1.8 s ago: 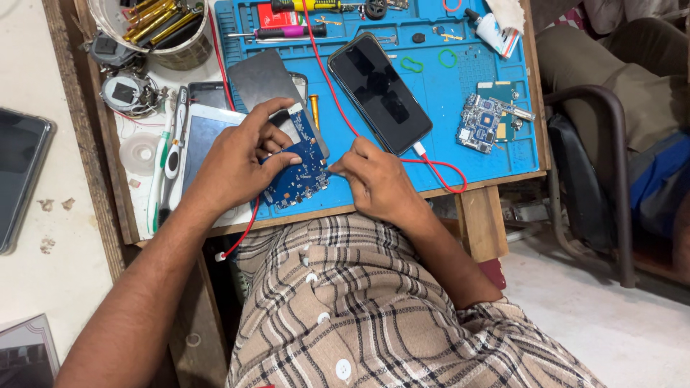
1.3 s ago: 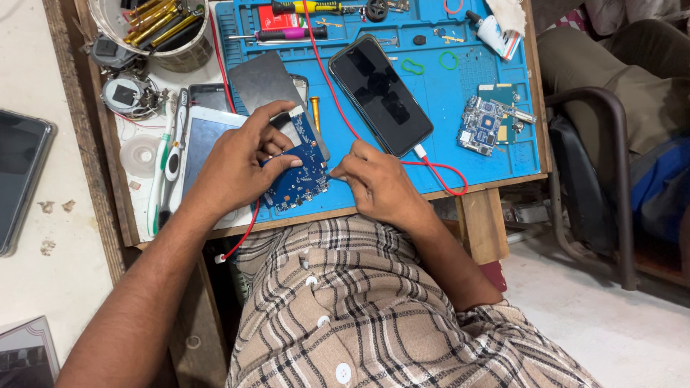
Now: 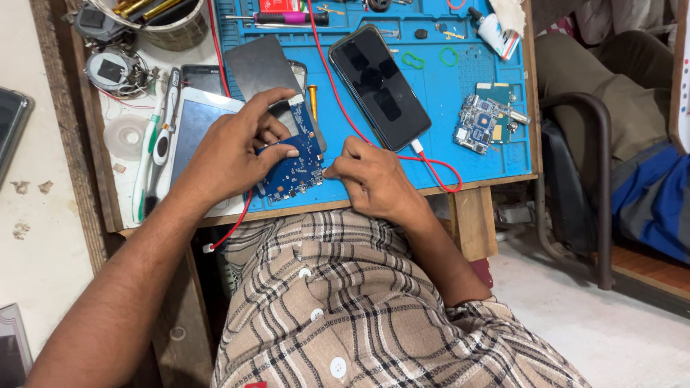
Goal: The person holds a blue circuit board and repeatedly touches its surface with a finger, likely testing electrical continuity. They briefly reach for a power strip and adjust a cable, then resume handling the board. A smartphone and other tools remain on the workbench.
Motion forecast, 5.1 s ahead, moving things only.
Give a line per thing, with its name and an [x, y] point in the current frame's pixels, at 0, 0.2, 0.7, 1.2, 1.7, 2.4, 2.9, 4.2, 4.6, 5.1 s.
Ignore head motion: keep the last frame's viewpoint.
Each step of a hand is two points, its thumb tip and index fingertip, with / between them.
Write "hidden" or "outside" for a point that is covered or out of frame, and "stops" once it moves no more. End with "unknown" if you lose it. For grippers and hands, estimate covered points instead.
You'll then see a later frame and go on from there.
blue circuit board: [292, 163] [294, 161] [292, 162] [292, 164] [295, 166] [251, 162] [245, 160] [279, 179] [292, 175] [294, 171]
left hand: [295, 154]/[293, 92] [295, 153]/[293, 91] [294, 153]/[291, 92] [295, 155]/[293, 93] [300, 156]/[299, 94] [239, 151]/[230, 103] [243, 151]/[245, 127] [273, 165]/[266, 108] [289, 166]/[288, 105] [295, 161]/[293, 100]
right hand: [344, 175]/[328, 173] [343, 176]/[329, 175] [339, 176]/[327, 177] [336, 177]/[326, 174] [339, 174]/[327, 171] [333, 193]/[318, 190] [328, 192]/[314, 188] [341, 194]/[325, 184] [342, 187]/[330, 186] [342, 178]/[331, 176]

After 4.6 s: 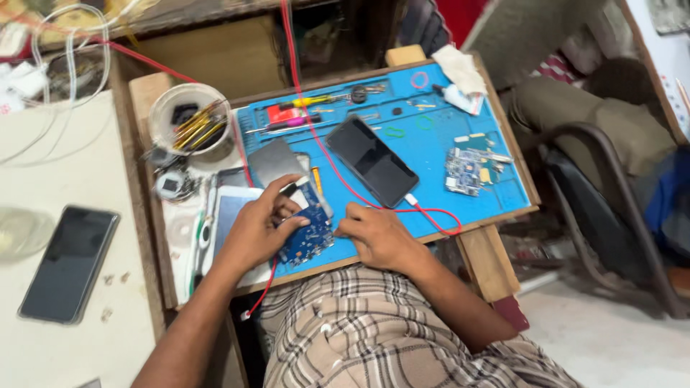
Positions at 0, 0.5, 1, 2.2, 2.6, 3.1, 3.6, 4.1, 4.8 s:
blue circuit board: [307, 232] [308, 229] [309, 230] [308, 230] [307, 230] [316, 233] [298, 234] [292, 238] [289, 238]
left hand: [304, 224]/[296, 179] [308, 220]/[300, 175] [308, 221]/[300, 177] [308, 221]/[300, 177] [308, 221]/[299, 178] [304, 230]/[296, 188] [290, 226]/[278, 185] [283, 228]/[271, 188] [278, 225]/[265, 187]

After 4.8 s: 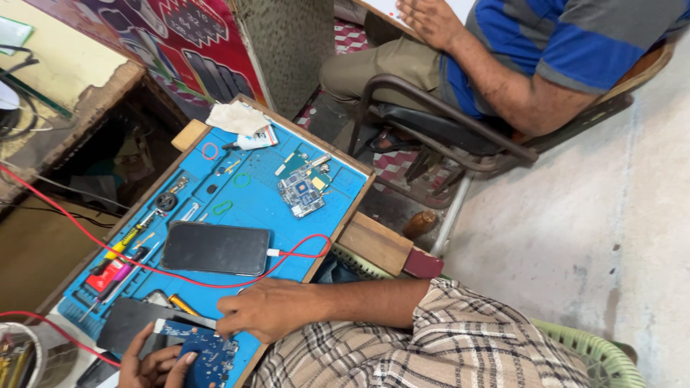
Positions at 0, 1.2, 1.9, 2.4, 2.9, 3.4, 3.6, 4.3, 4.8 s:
blue circuit board: [207, 355] [187, 369] [190, 363] [211, 360] [203, 352] [204, 356] [204, 359] [189, 358] [190, 358]
left hand: [185, 353]/[147, 330] [180, 367]/[142, 328] [181, 360]/[143, 324] [191, 359]/[155, 329] [182, 357]/[146, 332] [185, 351]/[147, 321] [189, 359]/[152, 327] [182, 349]/[141, 316] [185, 350]/[142, 317]
right hand: [244, 338]/[231, 342] [228, 340]/[219, 345] [227, 337]/[221, 342] [238, 334]/[224, 339] [230, 335]/[219, 337] [240, 338]/[226, 340] [247, 334]/[230, 337] [230, 325]/[218, 332] [229, 331]/[223, 335]

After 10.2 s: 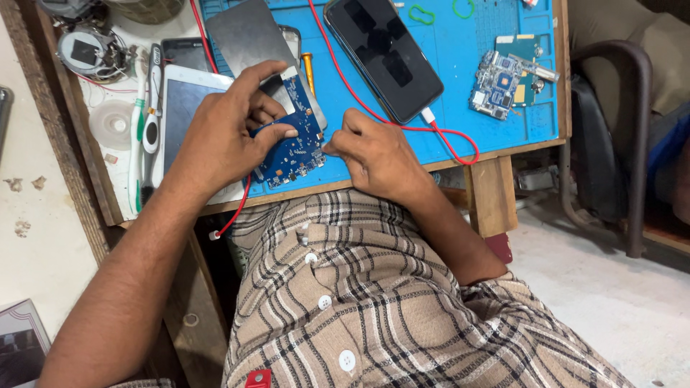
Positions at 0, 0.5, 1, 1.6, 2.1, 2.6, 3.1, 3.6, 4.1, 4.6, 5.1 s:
left hand: [296, 133]/[283, 63] [294, 132]/[282, 62] [294, 134]/[282, 64] [292, 133]/[282, 64] [293, 137]/[281, 67] [291, 147]/[282, 62] stops
right hand: [336, 152]/[335, 148] [336, 144]/[332, 142] [336, 148]/[334, 145] [335, 149]/[333, 147] [332, 147]/[329, 139] [330, 145]/[327, 136] [327, 147]/[324, 143] [330, 149]/[326, 143] [334, 147]/[329, 147] stops

